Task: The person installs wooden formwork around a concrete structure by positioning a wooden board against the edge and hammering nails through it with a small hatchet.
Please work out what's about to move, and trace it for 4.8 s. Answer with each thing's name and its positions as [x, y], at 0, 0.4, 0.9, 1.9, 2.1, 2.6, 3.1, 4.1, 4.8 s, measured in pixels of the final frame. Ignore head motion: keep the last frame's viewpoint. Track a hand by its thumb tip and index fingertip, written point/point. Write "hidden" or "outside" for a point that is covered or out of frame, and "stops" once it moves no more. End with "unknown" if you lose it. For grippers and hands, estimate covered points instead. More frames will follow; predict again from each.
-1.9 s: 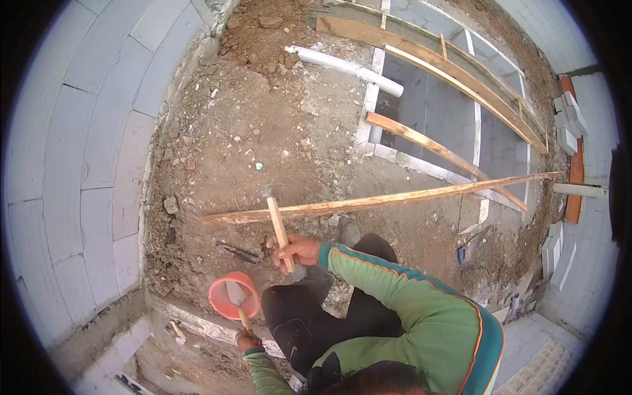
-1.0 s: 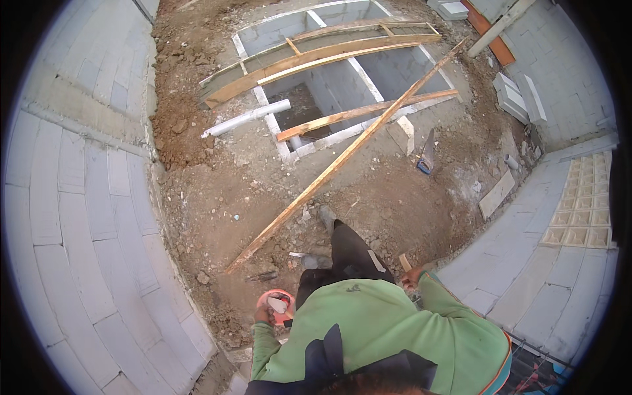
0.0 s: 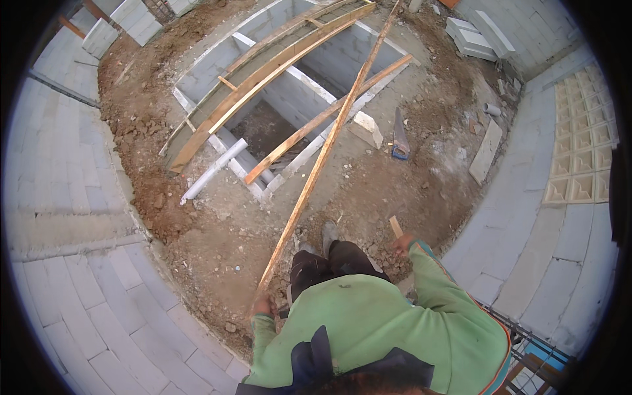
small hatchet with wooden handle: [397, 229] [400, 261] [400, 266] [448, 205] [455, 158] [455, 63] [436, 58] [382, 41] [381, 31]
long rough wooden board: [330, 141] [330, 141] [330, 141] [330, 141] [330, 141] [330, 141] [330, 141] [344, 125] [358, 63]
left hand: [265, 292]/[271, 297] [256, 278]/[260, 279] [263, 250]/[268, 250] [362, 136]/[359, 148] [369, 117]/[368, 126] [361, 61]/[363, 62] [432, 113]/[430, 116] [363, 79]/[370, 87] [348, 70]/[354, 74]
right hand: [391, 247]/[392, 247] [394, 276]/[395, 276] [395, 276]/[397, 278] [445, 214]/[447, 214] [449, 184]/[451, 184] [455, 68]/[457, 70] [441, 60]/[444, 61] [372, 43]/[373, 46] [377, 24]/[375, 28]

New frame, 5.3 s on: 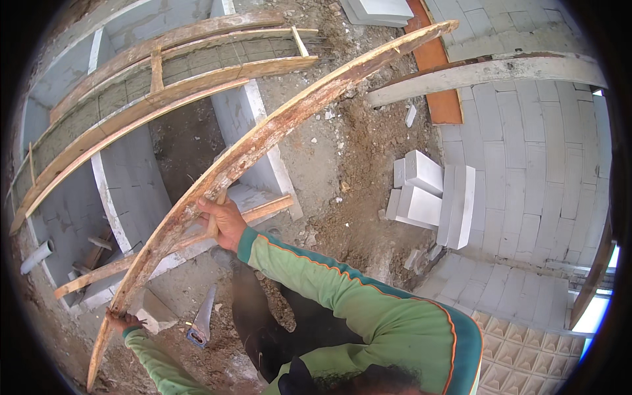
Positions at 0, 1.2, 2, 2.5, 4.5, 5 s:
small hatchet with wooden handle: [216, 212] [335, 255] [366, 223] [343, 232] [344, 250] [332, 296]
long rough wooden board: [188, 209] [239, 306] [229, 302] [224, 284] [215, 303] [215, 303]
left hand: [104, 306]/[115, 306] [200, 326]/[203, 330] [220, 309]/[224, 311] [203, 302]/[207, 308] [218, 359]/[222, 361] [168, 371]/[168, 369]
right hand: [201, 200]/[201, 191] [323, 256]/[317, 255] [358, 234]/[358, 234] [340, 246]/[341, 240] [343, 271]/[344, 268] [322, 317]/[329, 313]

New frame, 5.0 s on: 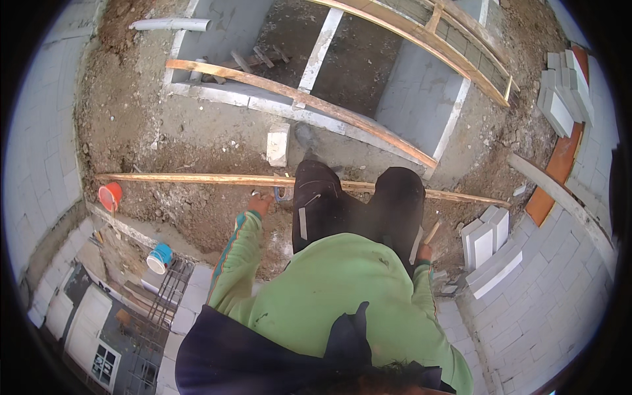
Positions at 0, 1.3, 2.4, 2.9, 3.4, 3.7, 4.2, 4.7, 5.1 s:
small hatchet with wooden handle: [432, 234] [353, 253] [375, 260] [419, 219] [412, 277] [427, 238] [374, 206] [415, 177] hidden
long rough wooden board: [306, 183] [306, 183] [306, 183] [362, 214] [363, 266] [264, 179] stops
left hand: [272, 196]/[264, 194] [281, 105]/[277, 106] [296, 120]/[295, 117] [342, 151]/[333, 149] [371, 175]/[363, 166] [371, 199]/[364, 180] [326, 206]/[323, 191] [305, 162]/[297, 160] [298, 114]/[296, 102]
right hand: [415, 242]/[417, 244] [343, 247]/[340, 242] [365, 254]/[363, 257] [414, 226]/[413, 227] [407, 285]/[406, 285] [421, 251]/[421, 252] [380, 227]/[386, 221] [415, 189]/[414, 190] [394, 177]/[401, 177]

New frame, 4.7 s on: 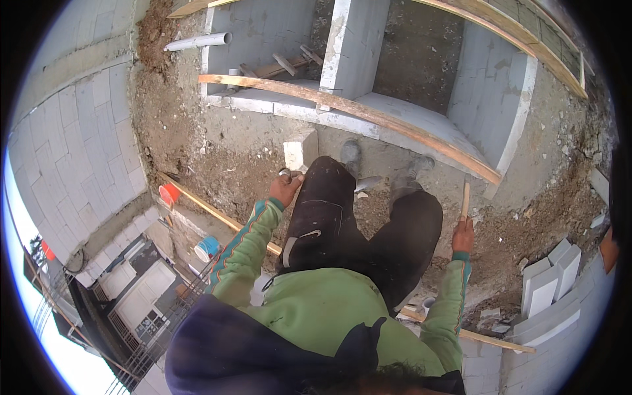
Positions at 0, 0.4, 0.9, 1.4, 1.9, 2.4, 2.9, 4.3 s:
shorter reddish wooden board: [354, 109] [354, 109] [357, 103] [346, 107] [346, 114] [362, 120] [356, 116] [347, 115]
left hand: [303, 180]/[299, 176] [325, 116]/[322, 103] [329, 102]/[330, 96] [313, 110]/[316, 103] [306, 112]/[305, 101] [300, 106]/[299, 100] [298, 105]/[296, 100] [312, 105]/[310, 104]
right hand: [462, 218]/[462, 219] [452, 191]/[461, 192] [449, 156]/[456, 139] [448, 159]/[451, 148] [445, 156]/[449, 145] [449, 153]/[447, 146] [447, 149]/[448, 142] [451, 156]/[454, 145]

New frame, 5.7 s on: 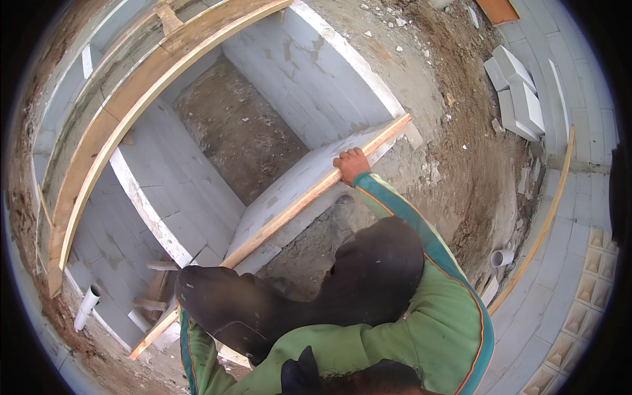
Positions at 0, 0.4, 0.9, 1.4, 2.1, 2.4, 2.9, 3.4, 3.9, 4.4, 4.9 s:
shorter reddish wooden board: [262, 235] [258, 233] [266, 229] [273, 224] [272, 217] [273, 213] [274, 211] [272, 214] [284, 204] stops
left hand: [189, 288]/[185, 287] [177, 286]/[171, 281] [276, 217]/[258, 187] [286, 233]/[282, 215] [282, 225]/[279, 208] [278, 222]/[272, 210] [276, 221]/[272, 206] [279, 221]/[273, 205] [295, 203]/[280, 185] [281, 211]/[275, 202] [284, 210]/[277, 198]
right hand: [344, 169]/[339, 164] [338, 166]/[335, 163] [338, 167]/[335, 165] [340, 170]/[336, 169] [339, 162]/[334, 162] [334, 162]/[328, 160] [335, 163]/[327, 159] [334, 160]/[326, 157] stops

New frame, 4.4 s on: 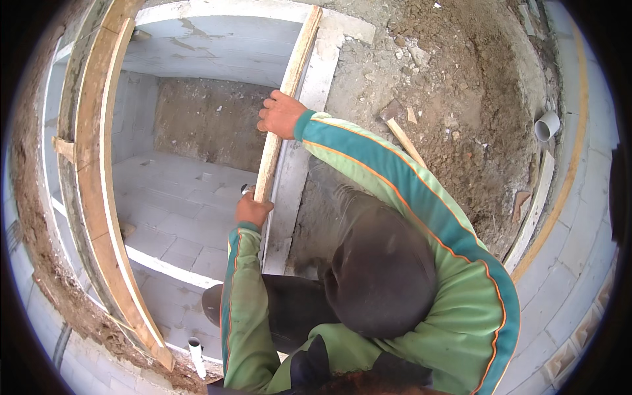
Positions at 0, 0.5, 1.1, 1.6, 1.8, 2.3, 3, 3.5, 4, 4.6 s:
small hatchet with wooden handle: [401, 136] [401, 136] [401, 136] [400, 134] [398, 130] [383, 99] [361, 93] [361, 93] [357, 48] [337, 38]
shorter reddish wooden board: [261, 200] [261, 201] [261, 201] [266, 200] [264, 200] [261, 200] [262, 201] [262, 201] [269, 199] [260, 240]
right hand: [275, 125]/[269, 128] [278, 129]/[272, 131] [274, 132]/[257, 127] [400, 151]/[412, 141] [401, 147]/[411, 141] [384, 114]/[394, 112] [363, 113]/[372, 108] [364, 114]/[373, 108] [360, 67]/[367, 62] [348, 51]/[347, 32]

